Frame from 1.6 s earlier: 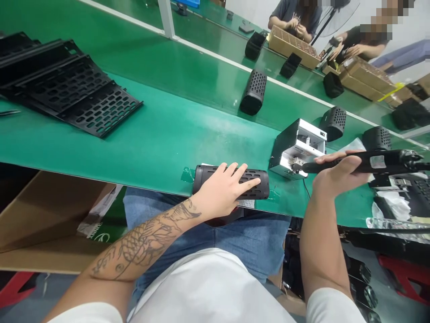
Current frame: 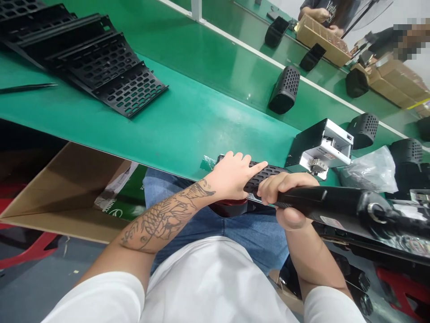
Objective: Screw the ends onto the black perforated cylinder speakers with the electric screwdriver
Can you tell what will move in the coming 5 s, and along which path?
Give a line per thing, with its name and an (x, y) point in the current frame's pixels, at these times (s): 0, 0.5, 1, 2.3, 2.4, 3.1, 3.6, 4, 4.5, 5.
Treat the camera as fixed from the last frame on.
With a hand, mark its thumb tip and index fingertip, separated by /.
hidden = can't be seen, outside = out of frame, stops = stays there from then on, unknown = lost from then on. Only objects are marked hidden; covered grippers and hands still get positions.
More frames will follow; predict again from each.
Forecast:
black electric screwdriver: (322, 205) (392, 170) (390, 201) (274, 193) (317, 186) (391, 173) (391, 206) (367, 199) (362, 204) (387, 170)
left hand: (249, 191)/(263, 164) (248, 190)/(264, 164) (232, 199)/(237, 150) (233, 193)/(234, 157) (233, 193)/(230, 160) (253, 199)/(278, 186) (258, 191)/(266, 161) stops
right hand: (287, 232)/(276, 193) (395, 155)/(378, 159) outside/(395, 179) (241, 224)/(237, 191) (301, 220)/(272, 176) (393, 158)/(373, 162) (386, 220)/(350, 189) (337, 211)/(322, 193) (327, 215)/(317, 196) (382, 155)/(373, 159)

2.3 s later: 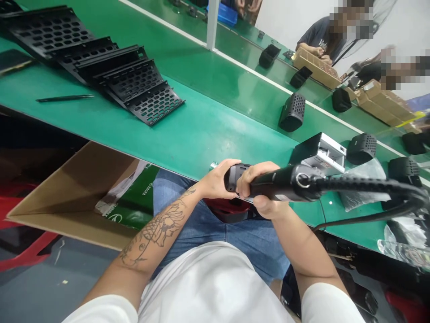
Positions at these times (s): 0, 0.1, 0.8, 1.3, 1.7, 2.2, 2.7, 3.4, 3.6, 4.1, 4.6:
black perforated cylinder speaker: (252, 179) (253, 180) (262, 183) (256, 177) (255, 176) (255, 177) (260, 178) (260, 178) (258, 177) (258, 178) (263, 178)
black electric screwdriver: (279, 184) (310, 176) (375, 177) (370, 199) (352, 193) (348, 197) (372, 176) (346, 190) (332, 188) (322, 192) (386, 193)
left hand: (237, 196)/(239, 163) (237, 196)/(235, 165) (256, 203)/(279, 191) (260, 196)/(268, 168) (262, 195)/(268, 167) (260, 196)/(267, 167) (261, 197)/(270, 167) (248, 194)/(257, 166) (248, 193)/(258, 166) (249, 192)/(257, 166) (247, 194)/(259, 171)
right hand: (254, 206)/(248, 184) (299, 198)/(277, 172) (374, 164)/(360, 169) (366, 209)/(339, 187) (329, 202)/(317, 191) (321, 206)/(313, 193) (368, 163)/(361, 166) (324, 197)/(310, 180) (304, 194)/(296, 183) (287, 203)/(284, 188) (373, 184)/(360, 177)

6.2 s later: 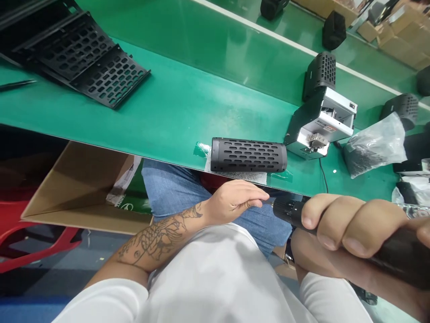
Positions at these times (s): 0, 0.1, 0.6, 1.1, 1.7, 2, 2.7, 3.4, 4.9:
black perforated cylinder speaker: (249, 155) (249, 155) (244, 156) (241, 156) (238, 156) (239, 157) (210, 76) (256, 51) (270, 52)
black electric screwdriver: hidden (356, 237) (268, 179) (244, 156) (250, 153) (258, 150) (266, 146) (251, 142) hidden
left hand: (264, 207)/(272, 203) (258, 209)/(270, 200) (226, 178)/(218, 134) (230, 178)/(230, 134) (231, 178)/(232, 136) (228, 177)/(231, 139) (208, 101)/(181, 83) (252, 90)/(240, 70) (249, 145)/(244, 141)

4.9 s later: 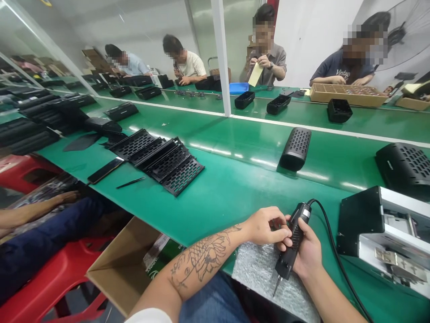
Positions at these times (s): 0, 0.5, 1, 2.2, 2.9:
left hand: (290, 239)/(283, 231) (283, 233)/(286, 234) (281, 230)/(287, 230) (287, 237)/(288, 231) (286, 243)/(285, 230)

